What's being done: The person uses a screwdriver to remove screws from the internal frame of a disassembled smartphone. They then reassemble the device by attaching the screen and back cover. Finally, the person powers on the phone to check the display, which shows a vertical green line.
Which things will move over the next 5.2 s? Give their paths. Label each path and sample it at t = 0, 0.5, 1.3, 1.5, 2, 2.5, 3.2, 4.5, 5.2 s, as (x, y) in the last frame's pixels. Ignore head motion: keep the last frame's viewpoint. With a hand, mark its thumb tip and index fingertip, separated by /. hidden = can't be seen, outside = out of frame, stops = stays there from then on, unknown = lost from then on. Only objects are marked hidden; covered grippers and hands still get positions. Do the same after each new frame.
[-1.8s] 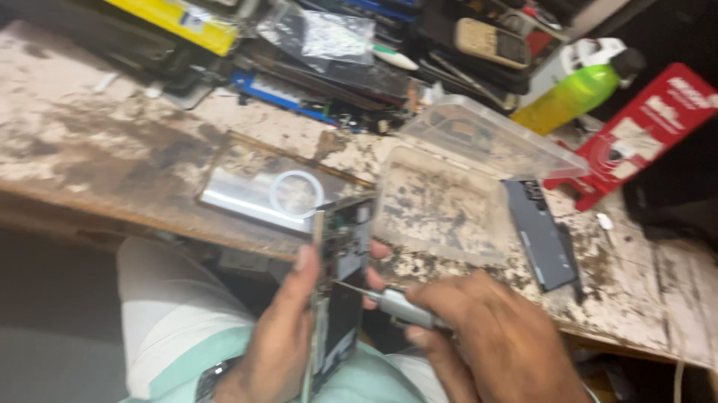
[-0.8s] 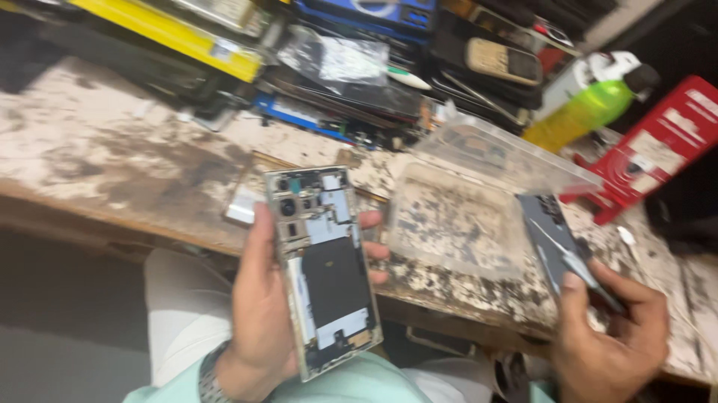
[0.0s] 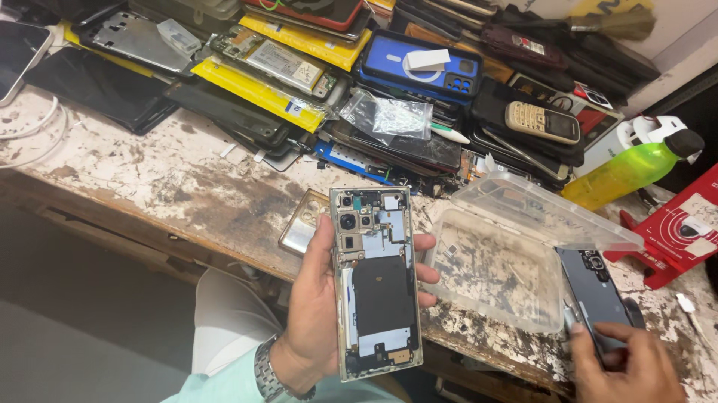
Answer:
Samsung smartphone without back cover: (376, 282) (372, 275) (391, 265) (396, 261) (392, 281) (385, 287) (403, 281) (430, 299) (419, 304)
silver precision screwdriver: (579, 325) (584, 339) stops
left hand: (324, 216)/(409, 216) (306, 212)/(416, 227) (370, 228)/(385, 203) (403, 264)/(380, 215) (358, 270)/(410, 198) (356, 287)/(408, 199) (417, 297)/(376, 205) (436, 309)/(394, 218) (439, 315)/(398, 220)
right hand: (579, 334)/(606, 337) (396, 398)/(432, 341) (437, 344)/(433, 286) (424, 355)/(435, 296) (395, 357)/(402, 325) (388, 368)/(391, 332) (429, 342)/(460, 286) (457, 334)/(490, 305) (456, 343)/(486, 313)

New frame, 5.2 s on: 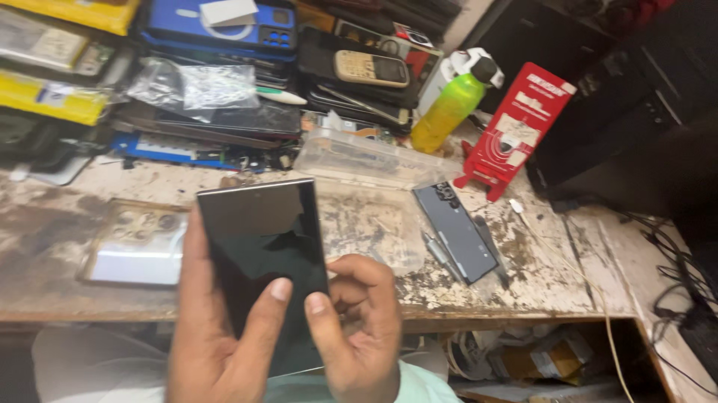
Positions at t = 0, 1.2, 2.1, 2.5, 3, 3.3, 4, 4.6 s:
Samsung smartphone without back cover: (265, 278) (299, 274) (296, 267) (302, 284) (301, 287) stops
left hand: (281, 283)/(211, 198) (293, 288)/(213, 202) (286, 279)/(210, 191) (283, 225)/(248, 220) (230, 228)/(239, 230) (286, 240)/(253, 226) (270, 232)/(252, 225) (262, 227)/(248, 230)
right hand: (318, 301)/(339, 264) (334, 289)/(357, 254) (329, 287)/(337, 257) (330, 301)/(339, 278) (334, 301)/(339, 277) (327, 309)/(338, 283) (329, 305)/(336, 281) (324, 309)/(335, 284)

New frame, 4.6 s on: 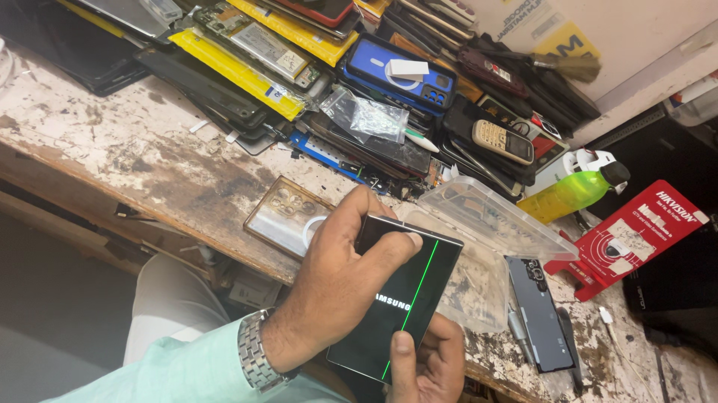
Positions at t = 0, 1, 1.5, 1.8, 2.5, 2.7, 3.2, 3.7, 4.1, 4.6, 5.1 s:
Samsung smartphone without back cover: (395, 299) (344, 268) (282, 210) (290, 202) (289, 201) (291, 205) (293, 211) (303, 211) (323, 216) (339, 219) (335, 215)
left hand: (410, 235)/(392, 234) (296, 213)/(383, 225) (218, 168)/(316, 168) (226, 158)/(324, 161) (226, 159)/(326, 166) (229, 165)/(325, 169) (234, 170)/(328, 176) (246, 168)/(337, 175) (268, 174)/(353, 178) (286, 182)/(367, 180) (277, 180)/(361, 179)
right hand: (399, 332)/(414, 314) (387, 321)/(376, 293) (394, 323)/(399, 310) (364, 309)/(371, 300) (369, 302)/(373, 297) (371, 306)/(375, 301) (373, 310)/(375, 305) (379, 309)/(382, 305) (394, 317)/(397, 313) (417, 325)/(419, 321) (416, 326)/(420, 323)

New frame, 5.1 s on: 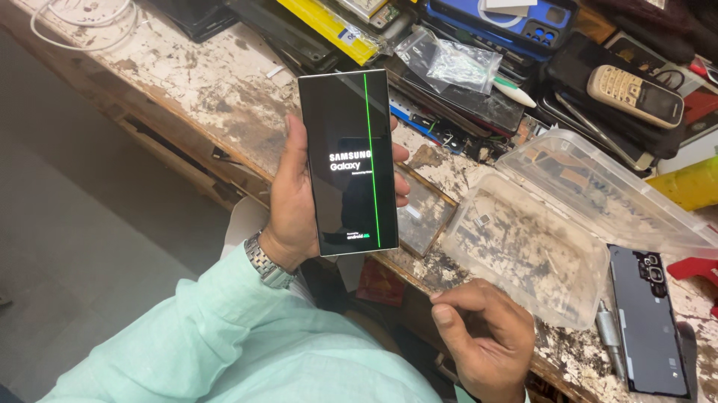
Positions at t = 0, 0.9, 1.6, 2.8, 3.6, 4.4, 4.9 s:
Samsung smartphone without back cover: (349, 162) (296, 151) (316, 163) (312, 162) stops
left hand: (284, 116)/(385, 123) (235, 96)/(336, 105) (253, 111)/(354, 118) (248, 111)/(352, 114) (244, 110)/(354, 114) (238, 109)/(351, 115) (237, 113)/(350, 115)
right hand: (437, 305)/(443, 302) (413, 275)/(415, 279) (410, 287)/(413, 286) (406, 291)/(408, 289) (402, 291)/(406, 290) (397, 296)/(403, 293) (405, 293)/(409, 291)

